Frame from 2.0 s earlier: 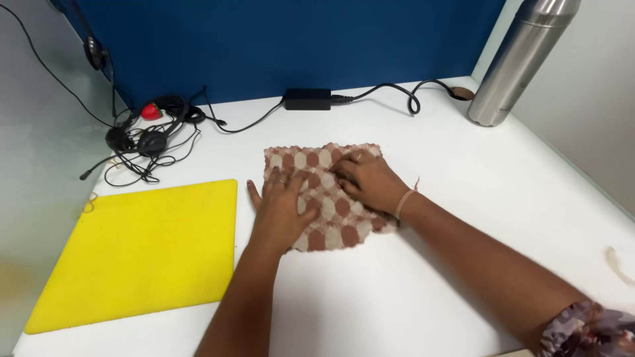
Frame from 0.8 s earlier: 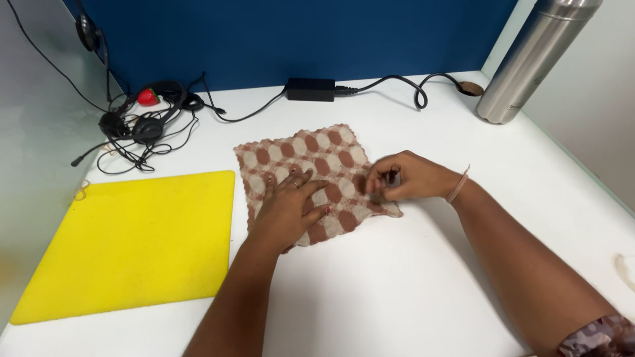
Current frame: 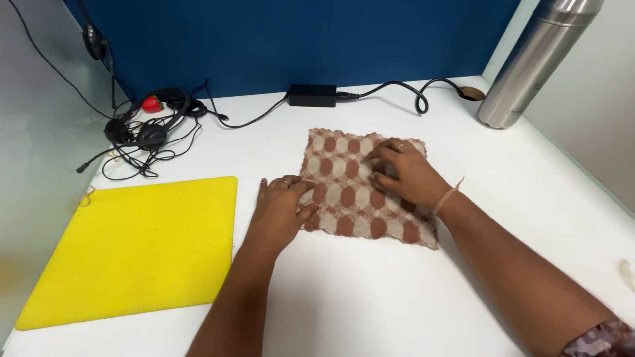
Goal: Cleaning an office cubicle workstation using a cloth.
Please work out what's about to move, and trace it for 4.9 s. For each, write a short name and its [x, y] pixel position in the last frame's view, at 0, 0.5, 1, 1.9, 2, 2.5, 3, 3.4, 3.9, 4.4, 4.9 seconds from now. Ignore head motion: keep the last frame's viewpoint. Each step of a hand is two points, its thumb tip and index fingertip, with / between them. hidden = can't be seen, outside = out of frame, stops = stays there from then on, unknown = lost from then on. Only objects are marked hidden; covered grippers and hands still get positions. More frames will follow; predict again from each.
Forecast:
brown and beige patterned cloth: [365, 188] [385, 185] [351, 184] [341, 199] [332, 200] [326, 217] [317, 224] [316, 221] [318, 224] [153, 209] [82, 259]
yellow rectangular mat: [139, 250] [139, 250] [139, 250] [154, 242] [157, 242] [171, 234] [148, 241] [140, 244] stops
left hand: [313, 208]/[311, 186] [303, 198]/[303, 181] [270, 188]/[273, 180] [177, 200]/[134, 194] [180, 202]/[137, 199] [200, 196]/[186, 170] [223, 201]/[217, 180] [230, 200]/[227, 187] [203, 171]/[204, 167] outside outside/[15, 273]
right hand: [375, 176]/[373, 157] [362, 190]/[360, 170] [330, 191]/[313, 165] [318, 212]/[313, 195] [312, 225]/[311, 206] [309, 231]/[282, 227] [305, 235]/[273, 233] [303, 233]/[271, 230] [299, 232]/[275, 222] [150, 168]/[141, 154] [22, 252]/[52, 209]

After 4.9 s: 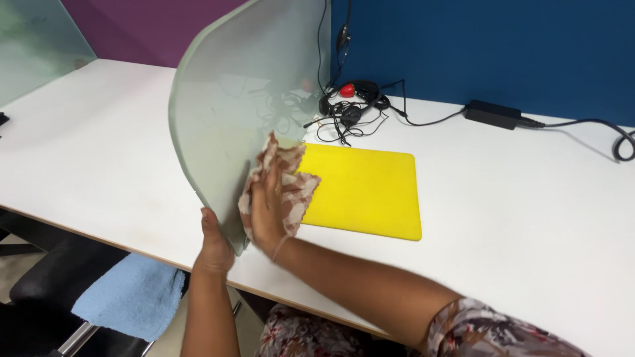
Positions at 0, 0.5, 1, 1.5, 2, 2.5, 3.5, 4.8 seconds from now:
brown and beige patterned cloth: [280, 193] [258, 222] [249, 234] [243, 237] [234, 247] [208, 238] [242, 235] [234, 245]
left hand: [202, 212]/[237, 187] [213, 193]/[246, 188] [190, 201]/[232, 185] [188, 201]/[224, 190] [179, 206]/[206, 192] [184, 200]/[220, 189] [181, 196]/[220, 187] [179, 199]/[212, 192]
right hand: [256, 174]/[275, 152] [235, 217]/[246, 195] [226, 230]/[242, 198] [220, 230]/[241, 198] [216, 236]/[224, 201] [213, 237]/[198, 205] [248, 244]/[223, 239] [238, 266]/[223, 253]

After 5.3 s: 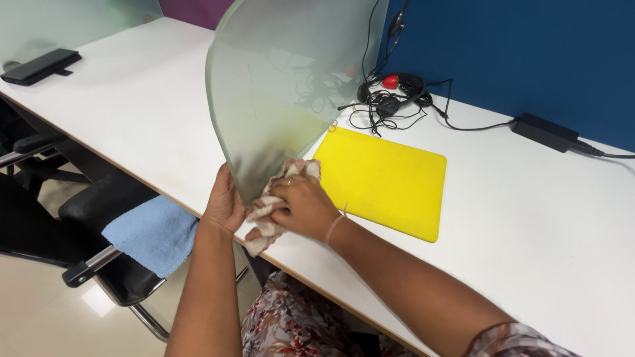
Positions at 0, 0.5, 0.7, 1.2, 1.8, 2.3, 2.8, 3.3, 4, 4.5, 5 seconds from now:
brown and beige patterned cloth: [278, 205] [265, 215] [256, 208] [258, 208] [257, 210] [262, 215] [264, 214] [286, 203] [272, 219] [288, 205] [281, 214]
left hand: [231, 159]/[253, 157] [236, 156]/[264, 158] [234, 160]/[264, 161] [243, 163]/[271, 165] [278, 180]/[282, 174] [222, 151]/[270, 156] [220, 156]/[264, 157] stops
right hand: [275, 209]/[272, 197] [263, 224]/[247, 209] [261, 209]/[242, 191] [262, 201]/[242, 188] [266, 197]/[241, 183] [261, 216]/[245, 200] [258, 221]/[253, 211] [281, 211]/[268, 201] [266, 229]/[264, 216] [275, 221]/[274, 208] [273, 225]/[267, 210]

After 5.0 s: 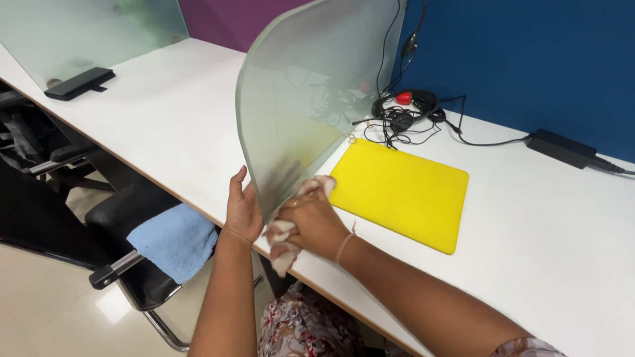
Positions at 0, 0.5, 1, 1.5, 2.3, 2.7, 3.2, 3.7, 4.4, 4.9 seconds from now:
brown and beige patterned cloth: [293, 224] [286, 231] [277, 223] [278, 231] [281, 233] [301, 223] [288, 233] [276, 241] stops
left hand: [240, 170]/[274, 167] [239, 170]/[276, 167] [239, 169]/[276, 168] [229, 171]/[270, 160] [256, 176]/[269, 176] [259, 187]/[270, 182] [258, 186]/[273, 184] [256, 186]/[271, 183] [257, 184]/[272, 185] [255, 185]/[268, 180]
right hand: [285, 234]/[279, 220] [285, 244]/[268, 236] [272, 233]/[256, 210] [273, 235]/[259, 217] [274, 240]/[266, 228] [287, 220]/[285, 209] [278, 247]/[265, 238] [271, 242]/[255, 237] [274, 254]/[269, 239] [277, 253]/[264, 238]

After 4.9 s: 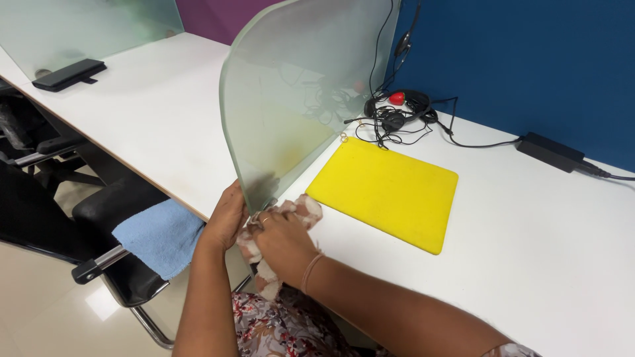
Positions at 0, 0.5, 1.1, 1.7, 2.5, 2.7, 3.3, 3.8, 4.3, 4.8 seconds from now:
brown and beige patterned cloth: [273, 241] [268, 240] [271, 242] [285, 243] [291, 235] [278, 237] [287, 236] [302, 226] [291, 231] [288, 236]
left hand: [250, 181]/[263, 176] [241, 178]/[257, 175] [217, 173]/[248, 170] [229, 176]/[256, 176] [232, 176]/[259, 175] [238, 179]/[258, 177] [247, 185]/[260, 177] stops
right hand: [271, 250]/[258, 235] [261, 251]/[252, 238] [259, 251]/[248, 232] [280, 244]/[256, 234] [285, 237]/[272, 226] [282, 235]/[257, 222] [291, 225]/[274, 214] [304, 212]/[285, 199] [277, 239]/[280, 216] [282, 243]/[279, 219]

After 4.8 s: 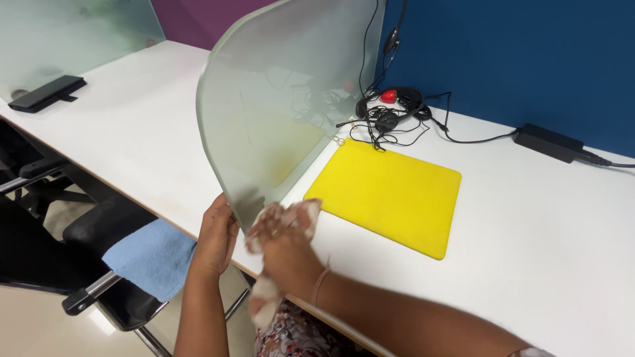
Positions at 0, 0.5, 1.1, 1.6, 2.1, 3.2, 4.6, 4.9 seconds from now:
brown and beige patterned cloth: [278, 251] [274, 251] [271, 241] [268, 245] [270, 224] [238, 190] [256, 161] [270, 161]
left hand: [231, 204]/[245, 191] [230, 203]/[244, 191] [220, 183]/[237, 194] [232, 180]/[262, 178] [197, 187]/[240, 180] [210, 191]/[240, 185] [219, 183]/[245, 175] [194, 165]/[239, 154]
right hand: [272, 258]/[268, 234] [260, 255]/[258, 221] [267, 231]/[272, 206] [254, 241]/[264, 196] [275, 217]/[270, 182] [239, 190]/[204, 158] [258, 152]/[243, 110] [266, 139]/[257, 93]

